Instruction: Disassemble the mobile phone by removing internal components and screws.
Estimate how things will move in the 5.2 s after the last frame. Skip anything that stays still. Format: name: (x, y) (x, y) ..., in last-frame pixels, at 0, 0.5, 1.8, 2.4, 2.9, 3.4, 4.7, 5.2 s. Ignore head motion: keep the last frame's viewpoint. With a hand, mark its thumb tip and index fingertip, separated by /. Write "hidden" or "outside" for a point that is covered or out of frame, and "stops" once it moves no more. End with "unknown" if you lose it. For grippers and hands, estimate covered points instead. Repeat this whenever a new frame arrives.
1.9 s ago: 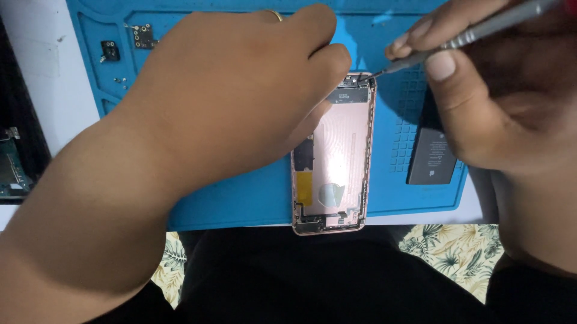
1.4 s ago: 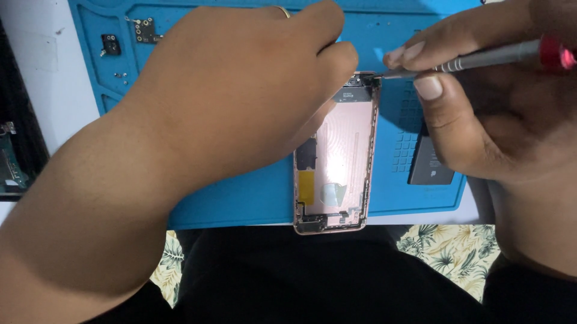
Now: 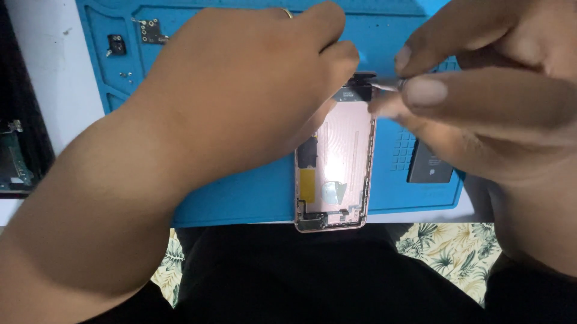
silver screwdriver with red cap: (401, 85) (420, 91) (441, 40) (442, 40) (436, 35) (433, 34) (384, 125) (390, 111)
small black bracket: (363, 78) (363, 78) hidden hidden hidden hidden hidden outside
left hand: (321, 80)/(314, 74) (323, 86)/(324, 68) (317, 98)/(323, 92) (323, 110)/(337, 87) (325, 110)/(337, 86) (323, 101)/(332, 85) outside/(317, 1) outside/(331, 7)
right hand: (381, 100)/(419, 84) (395, 113)/(421, 103) (471, 14)/(444, 16) (471, 23)/(444, 23) (468, 2)/(435, 16) outside/(436, 2) (360, 125)/(375, 120) (379, 119)/(382, 105)

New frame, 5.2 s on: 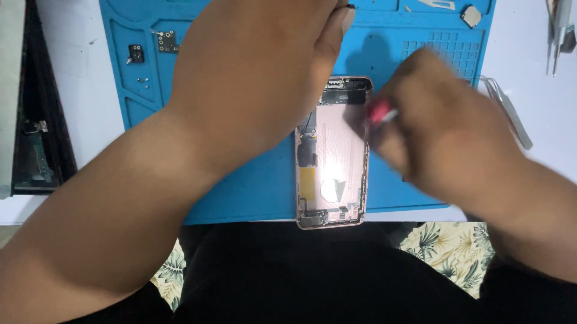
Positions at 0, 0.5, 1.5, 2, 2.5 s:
silver screwdriver with red cap: (386, 114) (406, 53) (383, 62) (463, 6) (450, 29)
small black bracket: (350, 6) hidden hidden (371, 23) (379, 38)
left hand: (341, 15)/(332, 21) outside outside/(317, 14) (381, 36)/(399, 10) (397, 45)/(423, 14)
right hand: (376, 121)/(379, 109) (385, 58)/(404, 53) (389, 58)/(398, 48) (448, 19)/(447, 18) (428, 34)/(433, 31)

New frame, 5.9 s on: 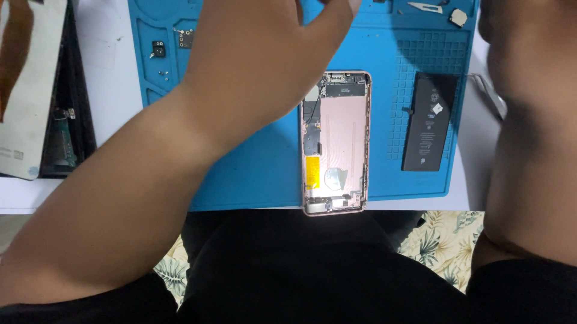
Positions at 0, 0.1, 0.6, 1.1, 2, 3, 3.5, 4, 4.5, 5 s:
silver screwdriver with red cap: hidden hidden (490, 61) (446, 38) (427, 26) (432, 32) (435, 30) (448, 41) (450, 4) (425, 10)
black rectangular vibration motor: (344, 91) (344, 91) (344, 91) (344, 91) (344, 91) (344, 91) (368, 89) (385, 74) (375, 23) (372, 22)
left hand: (348, 1)/(307, 33) (342, 32)/(324, 30) (330, 113)/(323, 97) (324, 108)/(322, 102) (331, 101)/(318, 104) (313, 103)/(326, 98) (305, 99)/(328, 94) (355, 65)/(343, 82) (344, 32)/(338, 19) (348, 27)/(334, 32)

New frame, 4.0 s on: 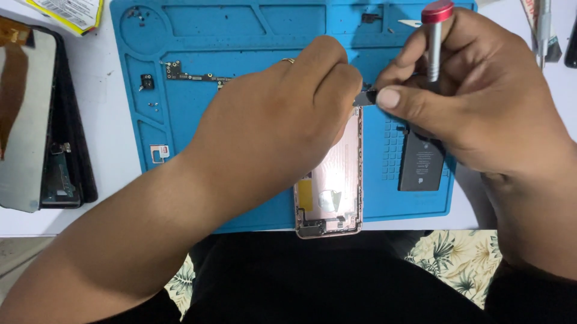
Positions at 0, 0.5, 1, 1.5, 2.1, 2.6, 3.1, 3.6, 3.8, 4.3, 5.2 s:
silver screwdriver with red cap: (435, 56) (439, 16) (415, 21) (408, 24) (407, 22) (494, 9) (385, 90) (398, 87) (398, 87) (448, 114) (352, 159)
rose-gold phone housing: (329, 165) (329, 165) (329, 165) (329, 165) (329, 165) (329, 165) (325, 164) (346, 167) (347, 168) (347, 165) (337, 168)
black rectangular vibration motor: (362, 98) (357, 42) (357, 38) (356, 30) stops
left hand: (341, 83)/(328, 101) (331, 48)/(322, 37) (336, 42)/(321, 47) (340, 38)/(327, 45) (339, 32)/(330, 37) (320, 40)/(292, 46) (287, 154)/(276, 99) (308, 153)/(297, 106) (308, 151)/(300, 103) (313, 142)/(310, 95) (322, 120)/(320, 85)
right hand: (380, 93)/(400, 67) (387, 29)/(405, 24) (374, 41)/(392, 32) (374, 33)/(386, 31) (375, 31)/(383, 27) (449, 10)/(446, 16) (360, 98)/(368, 90) (378, 97)/(394, 96) (379, 96)/(398, 99) (422, 134)/(412, 96) (348, 179)/(351, 168)

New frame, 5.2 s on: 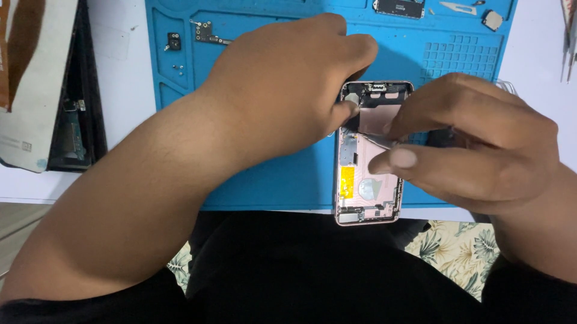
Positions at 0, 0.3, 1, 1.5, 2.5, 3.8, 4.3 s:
silver screwdriver with red cap: (389, 144) (389, 143) (389, 139) (432, 137) (435, 127) (372, 135) (405, 144)
left hand: (351, 105)/(353, 67) (350, 106)/(350, 69) (354, 93)/(339, 80) (354, 81)/(343, 80) (349, 94)/(348, 95) (349, 103)/(346, 89) (349, 103)/(344, 90)
right hand: (379, 166)/(393, 151) (413, 155)/(389, 150) (420, 149)/(418, 124) (429, 141)/(403, 132) (429, 139)/(435, 96) (427, 151)/(415, 145) (412, 167)/(411, 160)

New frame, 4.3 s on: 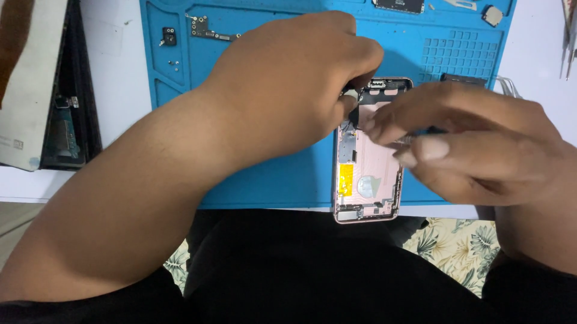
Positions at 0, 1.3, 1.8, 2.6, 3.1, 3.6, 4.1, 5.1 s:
silver screwdriver with red cap: (406, 140) (446, 104) (487, 69) (494, 17) (491, 21) (487, 22) (458, 49) (471, 69)
left hand: (348, 99)/(344, 85) (355, 94)/(347, 84) (353, 93)/(358, 99) (297, 38)/(303, 60) outside/(333, 9) outside/(315, 20) (355, 86)/(363, 66) (344, 145)/(346, 76)
right hand: (413, 163)/(412, 156) (436, 126)/(504, 36) (453, 85)/(464, 56) (531, 22)/(540, 1) (527, 15)/outside (513, 12)/outside (434, 54)/outside (436, 73)/outside

